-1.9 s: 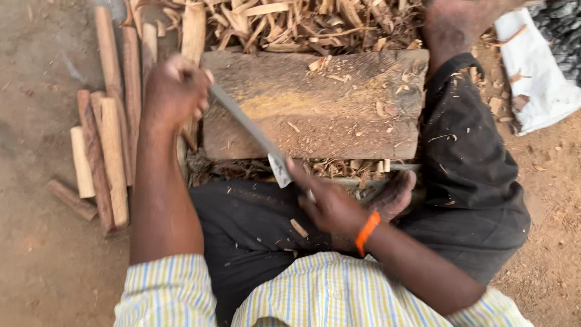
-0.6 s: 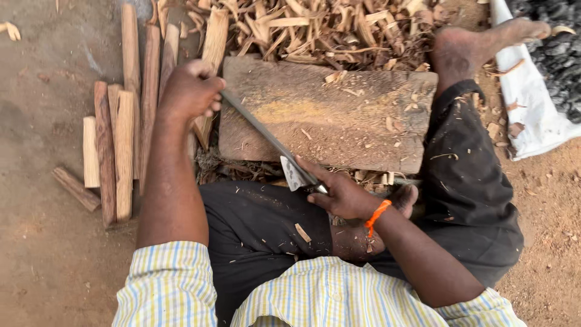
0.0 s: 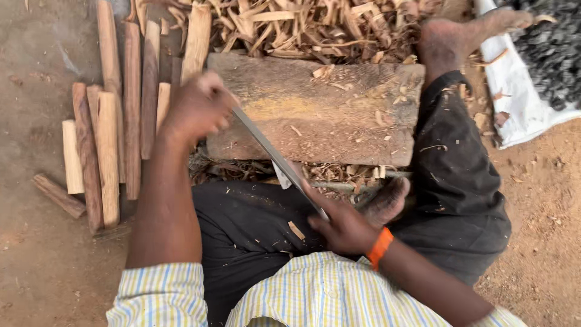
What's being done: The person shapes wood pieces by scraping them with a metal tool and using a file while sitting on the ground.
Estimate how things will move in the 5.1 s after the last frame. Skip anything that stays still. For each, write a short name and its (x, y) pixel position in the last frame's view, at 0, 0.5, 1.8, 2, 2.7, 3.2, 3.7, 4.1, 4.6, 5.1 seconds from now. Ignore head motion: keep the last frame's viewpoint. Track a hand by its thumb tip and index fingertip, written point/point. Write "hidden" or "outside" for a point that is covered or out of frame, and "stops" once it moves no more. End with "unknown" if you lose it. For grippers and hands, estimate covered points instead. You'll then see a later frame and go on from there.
flat metal file: (275, 155) (283, 166) (265, 145) (293, 173) (269, 149) (283, 165) (289, 176) (276, 149) (294, 165) (304, 190)
left hand: (233, 96)/(230, 100) (244, 109)/(238, 113) (224, 97)/(224, 98) (256, 124)/(251, 127) (235, 92)/(232, 91) (240, 104)/(240, 106) (250, 120)/(246, 121) (237, 98)/(233, 99) (250, 108)/(250, 114) (269, 125)/(264, 129)
right hand: (312, 223)/(307, 180) (320, 230)/(313, 188) (312, 216)/(303, 174) (324, 238)/(319, 199) (308, 224)/(303, 184) (315, 229)/(308, 185) (323, 237)/(315, 195) (317, 217)/(308, 174) (328, 225)/(320, 189) (320, 198)/(315, 158)

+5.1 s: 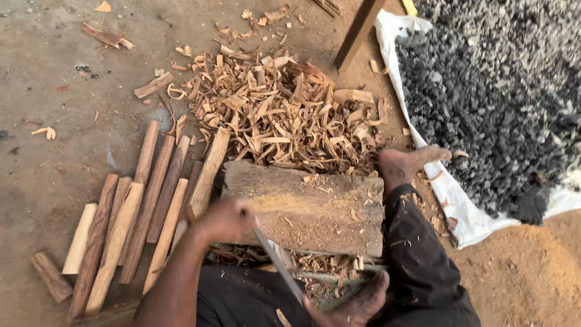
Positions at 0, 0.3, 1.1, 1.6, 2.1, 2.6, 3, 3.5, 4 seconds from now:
flat metal file: (281, 268) (260, 215) (263, 224) (254, 208) (250, 201) (252, 214) (258, 217) (251, 212) (262, 222)
left hand: (251, 209)/(247, 212) (233, 168)/(228, 169) (232, 182)/(231, 185) (226, 166)/(227, 171) (217, 162)/(217, 166) (222, 174)/(219, 172) (224, 180)/(223, 181) (216, 173)/(212, 173) (224, 177)/(222, 179)
right hand: (295, 276)/(290, 238) (300, 282)/(296, 246) (298, 288)/(291, 251) (289, 277)/(283, 240) (289, 276)/(285, 241) (293, 283)/(286, 242) (299, 280)/(289, 240) (297, 277)/(285, 238) (300, 287)/(290, 247)

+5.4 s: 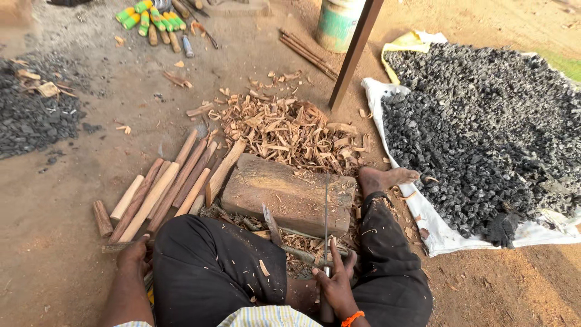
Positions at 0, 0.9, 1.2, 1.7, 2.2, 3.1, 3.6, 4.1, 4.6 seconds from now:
flat metal file: (327, 223) (335, 230) (337, 230) (344, 223) (361, 229) (354, 228) (301, 199) (245, 204) (243, 213)
axe with long wooden handle: (271, 224) (229, 201) (230, 194) (178, 156) (167, 144) (158, 151) (172, 160) (175, 164) (168, 165)
left hand: (150, 230)/(152, 238) (274, 214)/(273, 221) (267, 210)/(266, 222) (203, 159)/(203, 171) (206, 160)/(204, 172) (194, 163)/(194, 167) (195, 161)/(194, 170) (195, 164)/(195, 165) (184, 172)/(192, 166)
right hand: (315, 270)/(333, 241) (327, 284)/(339, 249) (329, 281)/(339, 253) (338, 277)/(347, 253) (349, 276)/(364, 247) (348, 278)/(366, 249) (316, 252)/(322, 220) (274, 244)/(265, 215) (276, 245)/(263, 221)

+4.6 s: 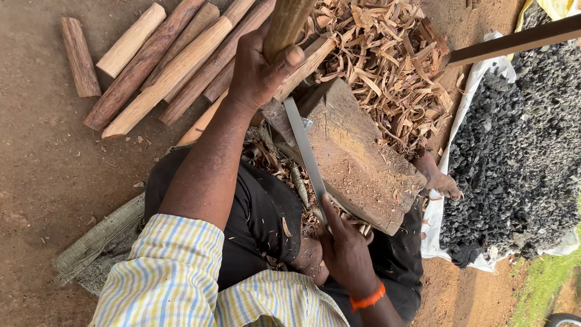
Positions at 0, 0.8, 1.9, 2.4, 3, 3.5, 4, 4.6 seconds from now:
flat metal file: (306, 154) (296, 112) (303, 130) (302, 132) (297, 113) (295, 112) (291, 119) (290, 139)
axe with long wooden handle: (285, 29) (281, 30) (295, 26) (297, 29) (293, 29) (295, 27) (291, 24) (298, 33)
left hand: (296, 59)/(299, 40) (296, 58)/(294, 51) (297, 62)/(291, 57) (296, 65)/(295, 55) (296, 64)/(292, 58) (302, 63)/(299, 53) stops
right hand: (318, 225)/(326, 191) (310, 164)/(308, 137) (318, 182)/(318, 153) (322, 180)/(317, 149) (315, 156)/(309, 132) (305, 160)/(304, 129) (301, 172)/(301, 139) (297, 191)/(300, 158)

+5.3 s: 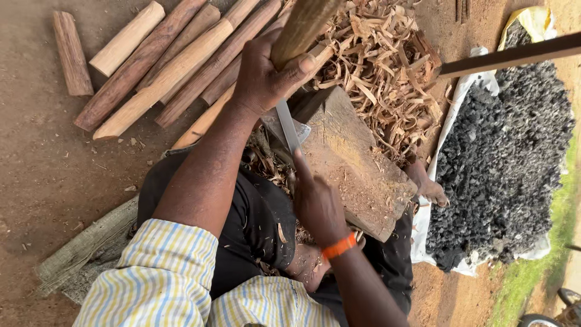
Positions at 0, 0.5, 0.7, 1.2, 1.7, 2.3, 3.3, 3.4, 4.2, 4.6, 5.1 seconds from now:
flat metal file: (289, 128) (288, 142) (287, 125) (291, 114) (293, 126) (289, 145) (297, 122) (298, 113) (303, 117) (301, 124) (299, 122)
left hand: (313, 66)/(301, 59) (309, 65)/(298, 59) (310, 68)/(303, 59) (310, 67)/(301, 56) (309, 64)/(298, 55) (309, 74)/(300, 65) (308, 79)/(304, 62) (311, 73)/(302, 64) (309, 80)/(308, 62) (309, 76)/(302, 68) (308, 83)/(307, 65)
right hand: (295, 184)/(299, 150) (294, 190)/(298, 159) (295, 177)/(297, 145) (298, 171)/(301, 140) (298, 184)/(302, 148) (300, 193)/(299, 165) (306, 174)/(306, 146) (308, 162)/(305, 137) (311, 163)/(310, 135) (315, 177)/(313, 150) (310, 170)/(308, 143)

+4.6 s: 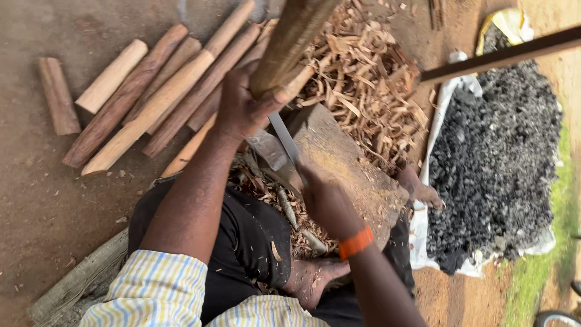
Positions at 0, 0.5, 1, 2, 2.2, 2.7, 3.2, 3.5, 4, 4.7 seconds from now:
flat metal file: (285, 139) (283, 137) (278, 136) (282, 135) (278, 172) (277, 163) (275, 154) (278, 159) (275, 168) (276, 134)
axe with long wooden handle: (281, 56) (281, 57) (277, 63) (284, 26) (297, 25) (299, 22) (283, 31) (273, 55) (275, 61) (271, 56)
left hand: (285, 96)/(279, 87) (284, 103)/(283, 84) (280, 98)/(273, 90) (279, 105)/(277, 90) (281, 103)/(276, 92) (281, 105)/(275, 95) (284, 96)/(275, 75) (282, 84)/(274, 75) (282, 83)/(273, 74) (286, 79)/(275, 74)
right hand: (304, 189)/(299, 163) (298, 182)/(293, 156) (292, 182)/(287, 158) (291, 186)/(291, 160) (291, 220)/(295, 190) (291, 219)/(295, 188) (290, 204)/(288, 178) (295, 213)/(293, 182) (293, 212)/(289, 185) (289, 186)/(287, 154)

